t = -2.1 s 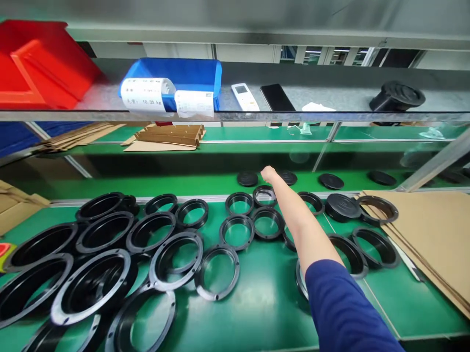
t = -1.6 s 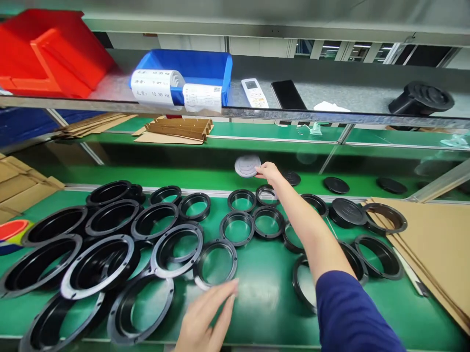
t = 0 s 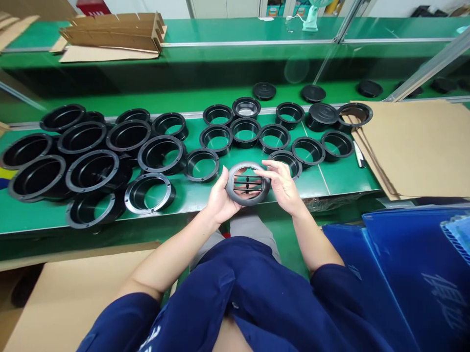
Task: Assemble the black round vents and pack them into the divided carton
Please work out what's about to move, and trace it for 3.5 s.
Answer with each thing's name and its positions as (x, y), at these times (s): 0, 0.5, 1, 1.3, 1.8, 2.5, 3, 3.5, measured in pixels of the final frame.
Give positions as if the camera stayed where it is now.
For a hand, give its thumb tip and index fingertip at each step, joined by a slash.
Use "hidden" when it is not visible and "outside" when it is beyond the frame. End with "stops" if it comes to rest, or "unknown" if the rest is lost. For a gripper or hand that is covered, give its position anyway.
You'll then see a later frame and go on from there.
black round louvered vent cover: (248, 184) (251, 184) (252, 184) (251, 183) (263, 184) (255, 169) (263, 176) (126, 239)
black flanged vent ring: (285, 165) (285, 165) (285, 165) (285, 165) (285, 165) (285, 165) (270, 181) (159, 228)
left hand: (226, 168)/(249, 169) (231, 167)/(253, 168) (230, 168)/(257, 172) (230, 167)/(257, 173) (250, 166)/(271, 172) (231, 178)/(234, 180) (269, 196)/(259, 163) (106, 294)/(74, 245)
right hand: (274, 180)/(254, 173) (278, 186)/(259, 171) (277, 185)/(258, 170) (274, 187)/(257, 170) (255, 202)/(263, 165) (254, 165)/(260, 135) (271, 176)/(275, 165) (172, 227)/(161, 194)

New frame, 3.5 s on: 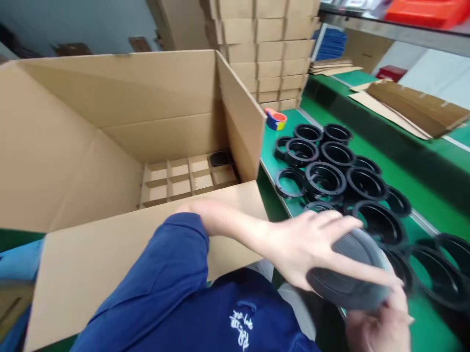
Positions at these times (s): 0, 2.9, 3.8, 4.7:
black round louvered vent cover: (350, 268) (200, 163) stops
black round louvered vent cover: hidden hidden outside (419, 318)
black flanged vent ring: (325, 179) (325, 179) outside outside
left hand: (338, 304)/(383, 269) (330, 207)/(344, 192) outside (452, 320)/(465, 324)

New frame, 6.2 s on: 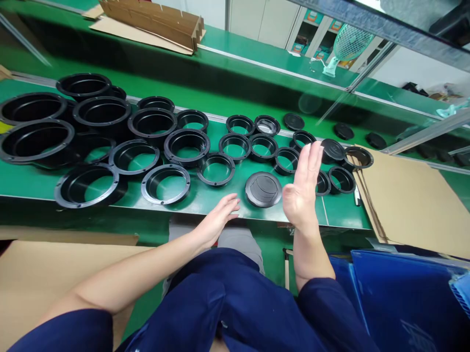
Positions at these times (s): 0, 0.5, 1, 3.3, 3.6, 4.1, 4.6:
black round louvered vent cover: (263, 189) (261, 200) outside hidden hidden hidden hidden
black round louvered vent cover: (293, 121) (293, 121) (293, 121) (293, 121) (293, 121) (293, 121) (291, 89)
black flanged vent ring: (263, 196) (269, 203) (62, 290) hidden hidden hidden hidden
black flanged vent ring: hidden hidden hidden (206, 138) (264, 177) (268, 180) (268, 180)
left hand: (237, 199)/(238, 195) (259, 224)/(248, 188) outside (116, 221)/(107, 221) (228, 217)/(251, 214) (242, 201)/(255, 193) (241, 199)/(253, 189)

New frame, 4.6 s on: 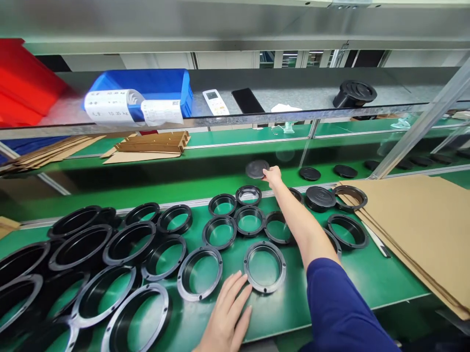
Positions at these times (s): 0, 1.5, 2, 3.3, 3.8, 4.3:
black round louvered vent cover: (257, 169) outside outside (253, 289) (263, 291) hidden
black flanged vent ring: (265, 267) (265, 267) (265, 267) (265, 267) (273, 291) outside
left hand: (242, 309)/(252, 290) (234, 297)/(275, 319) (231, 291)/(269, 308) (230, 313)/(239, 326) (271, 341)/(258, 279) unknown
right hand: (260, 168)/(262, 171) outside/(270, 333) outside/(264, 327) (252, 284)/(255, 243) (287, 284)/(285, 267) outside

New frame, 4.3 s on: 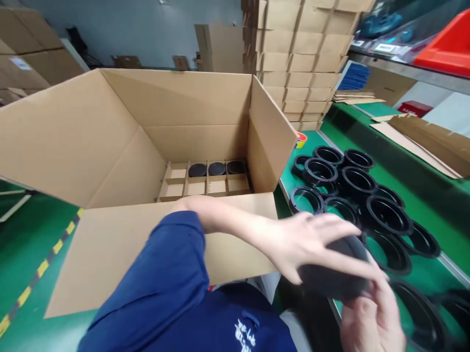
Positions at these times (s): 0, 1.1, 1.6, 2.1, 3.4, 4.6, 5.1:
black round louvered vent cover: (334, 266) (174, 172) hidden hidden hidden hidden hidden
left hand: (309, 288)/(371, 278) (182, 173)/(174, 169) unknown
right hand: (357, 302)/(372, 262) (245, 210)/(241, 205) (245, 196)/(241, 191) (339, 193)/(344, 189) (385, 238)/(387, 229) outside unknown

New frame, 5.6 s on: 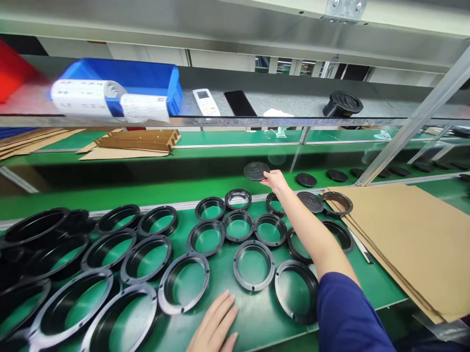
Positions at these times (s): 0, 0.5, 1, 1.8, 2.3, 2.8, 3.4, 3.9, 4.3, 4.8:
black round louvered vent cover: (257, 171) (191, 322) outside outside (174, 346) (188, 332) (200, 320) hidden hidden hidden
black flanged vent ring: (184, 283) (184, 283) (184, 283) (184, 283) (184, 283) (184, 283) (212, 324) outside hidden hidden
left hand: (229, 337)/(237, 312) (152, 306)/(191, 278) (150, 341)/(189, 340) (153, 333)/(196, 324) outside/(186, 329) outside/(175, 346) outside/(178, 335) unknown
right hand: (261, 170)/(263, 172) (212, 350)/(225, 307) outside/(194, 349) outside/(193, 341) outside/(166, 308) outside/(188, 299) (212, 321)/(227, 280) unknown

